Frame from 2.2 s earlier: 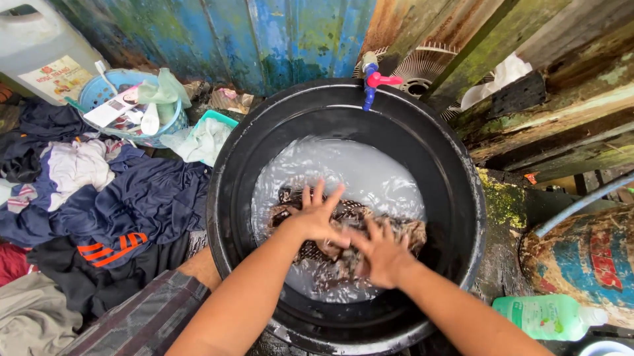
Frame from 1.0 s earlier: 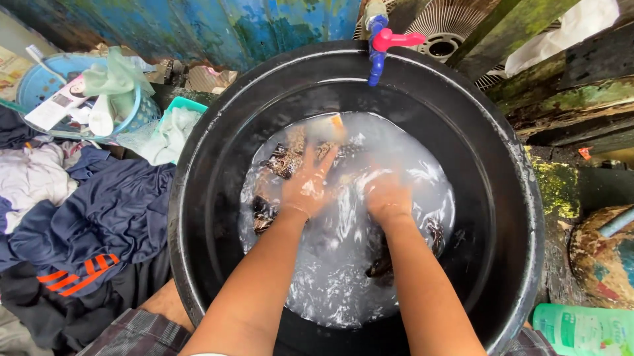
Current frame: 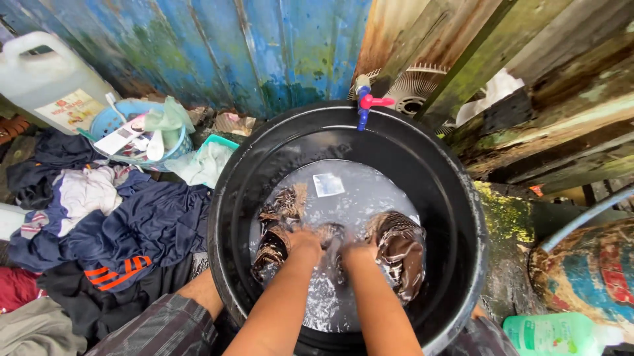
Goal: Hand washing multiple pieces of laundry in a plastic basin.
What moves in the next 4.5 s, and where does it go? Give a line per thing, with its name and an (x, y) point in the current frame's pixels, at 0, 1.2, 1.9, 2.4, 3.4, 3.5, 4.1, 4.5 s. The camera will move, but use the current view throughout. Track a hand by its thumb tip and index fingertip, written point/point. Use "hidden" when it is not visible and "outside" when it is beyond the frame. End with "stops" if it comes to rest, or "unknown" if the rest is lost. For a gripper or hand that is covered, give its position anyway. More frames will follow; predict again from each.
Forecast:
brown patterned batik garment: (337, 245) (340, 243) (342, 223) (340, 221) (330, 218) stops
left hand: (324, 254)/(315, 231) (330, 264)/(309, 219) (324, 187)/(316, 183) (319, 202)/(306, 188) (321, 219)/(311, 210) (320, 212)/(317, 204) (335, 208)/(338, 200) (328, 257)/(315, 255)
right hand: (346, 251)/(347, 230) (355, 250)/(353, 237) (369, 208)/(368, 192) (387, 205)/(380, 187) (355, 220)/(371, 205) (350, 221)/(361, 199) (350, 219)/(363, 194) (365, 235)/(365, 221)

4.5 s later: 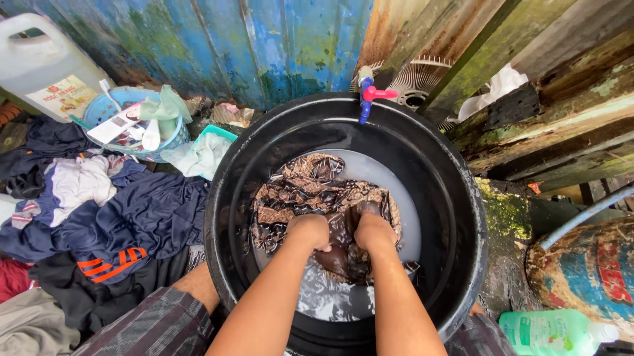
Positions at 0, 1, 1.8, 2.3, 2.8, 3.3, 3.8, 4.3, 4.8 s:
brown patterned batik garment: (329, 210) (324, 211) (335, 212) (336, 219) (334, 220) (336, 223) (341, 217) stops
left hand: (328, 252)/(315, 250) (326, 214)/(329, 190) (313, 205)/(309, 199) (310, 170)/(305, 167) (300, 175)/(296, 173) (331, 216)/(334, 204) (309, 226)/(300, 181) (315, 217)/(319, 212) (331, 248)/(324, 221)
right hand: (365, 230)/(366, 217) (356, 206)/(349, 191) (390, 220)/(383, 208) (344, 236)/(358, 216) (360, 256)/(348, 252) (354, 247)/(360, 223) (396, 212)/(392, 203) (363, 237)/(363, 236) (352, 244)/(363, 233)

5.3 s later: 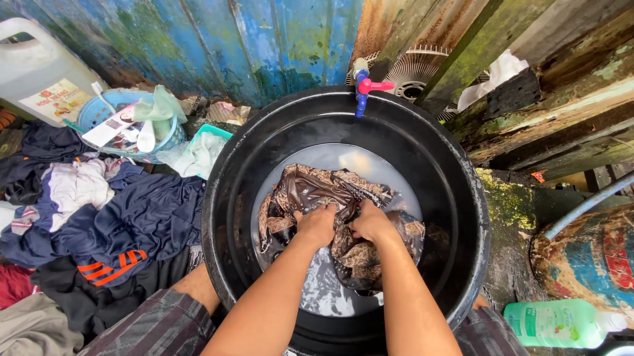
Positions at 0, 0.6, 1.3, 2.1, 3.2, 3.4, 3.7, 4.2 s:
brown patterned batik garment: (341, 220) (341, 220) (340, 210) (345, 202) (344, 205) (345, 205) (342, 206) (338, 211)
left hand: (324, 226)/(332, 209) (331, 189)/(337, 183) (301, 165)/(308, 159) (332, 216)/(335, 210) (337, 197)/(337, 185) (348, 188)/(336, 183) (337, 181)/(336, 183) (318, 176)/(319, 183)
right hand: (350, 224)/(360, 208) (358, 227)/(357, 227) (332, 238)/(340, 194) (399, 184)/(397, 180) (363, 181)/(354, 171) (360, 187)/(352, 172) (355, 192)/(350, 173) (344, 187)/(349, 198)

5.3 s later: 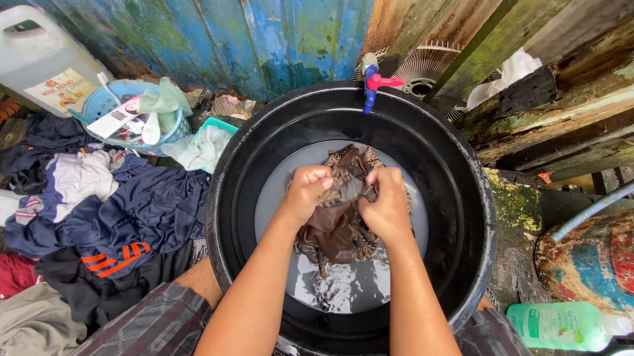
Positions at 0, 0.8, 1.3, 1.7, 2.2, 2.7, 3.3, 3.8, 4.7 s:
brown patterned batik garment: (341, 208) (352, 189) (358, 213) (334, 249) (332, 247) (347, 215) (342, 214) (342, 222) (343, 214)
left hand: (331, 181)/(323, 191) (306, 135)/(307, 118) (317, 187)/(291, 163) (279, 296)/(289, 289) (274, 311)/(276, 309) (290, 158)/(298, 150) (317, 299)/(319, 273) (314, 268)/(329, 204) (307, 247)/(330, 204)
right hand: (361, 200)/(366, 188) (403, 138)/(405, 113) (422, 187)/(447, 150) (394, 328)/(384, 310) (374, 332)/(362, 314) (428, 166)/(417, 160) (413, 266)/(408, 257) (374, 274)/(359, 209) (379, 251)/(362, 210)

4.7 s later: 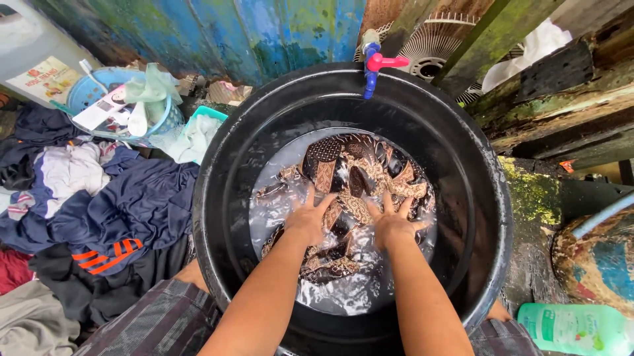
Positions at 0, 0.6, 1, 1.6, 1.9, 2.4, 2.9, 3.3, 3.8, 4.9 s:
brown patterned batik garment: (347, 203) (350, 197) (351, 196) (385, 234) (501, 225) (514, 151) (387, 165) (434, 168) (425, 170) (413, 158)
left hand: (308, 237)/(333, 193) (326, 235)/(330, 198) (330, 247)/(343, 213) (379, 128)/(390, 138) (435, 227)/(378, 73) (385, 159)/(381, 120) (410, 122)/(421, 49) (498, 115)/(537, 66) (460, 163)/(444, 13) (397, 145)/(401, 103)
right hand: (384, 243)/(367, 199) (383, 257)/(380, 225) (392, 245)/(384, 219) (364, 212)/(367, 156) (576, 122)/(586, 46) outside (471, 183)/(561, 135) (357, 185)/(377, 134) (390, 178)/(407, 137) (355, 230)/(357, 193)

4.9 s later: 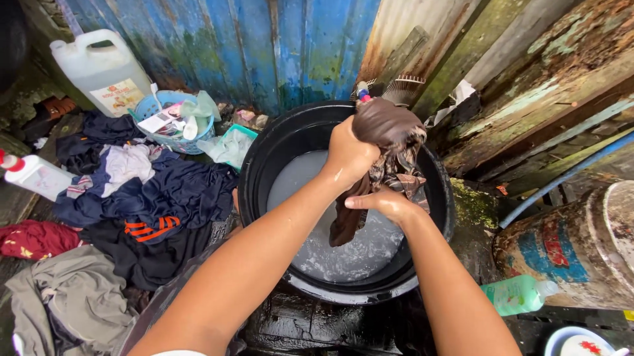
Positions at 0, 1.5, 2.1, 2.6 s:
brown patterned batik garment: (386, 158) (414, 148) (385, 174) (338, 172)
left hand: (377, 146)/(379, 122) (371, 160)/(376, 137) (371, 183)/(384, 162) (311, 168)/(330, 135)
right hand: (349, 209)/(350, 190) (456, 133)/(435, 114) (401, 148)/(391, 150) (365, 135)/(354, 136)

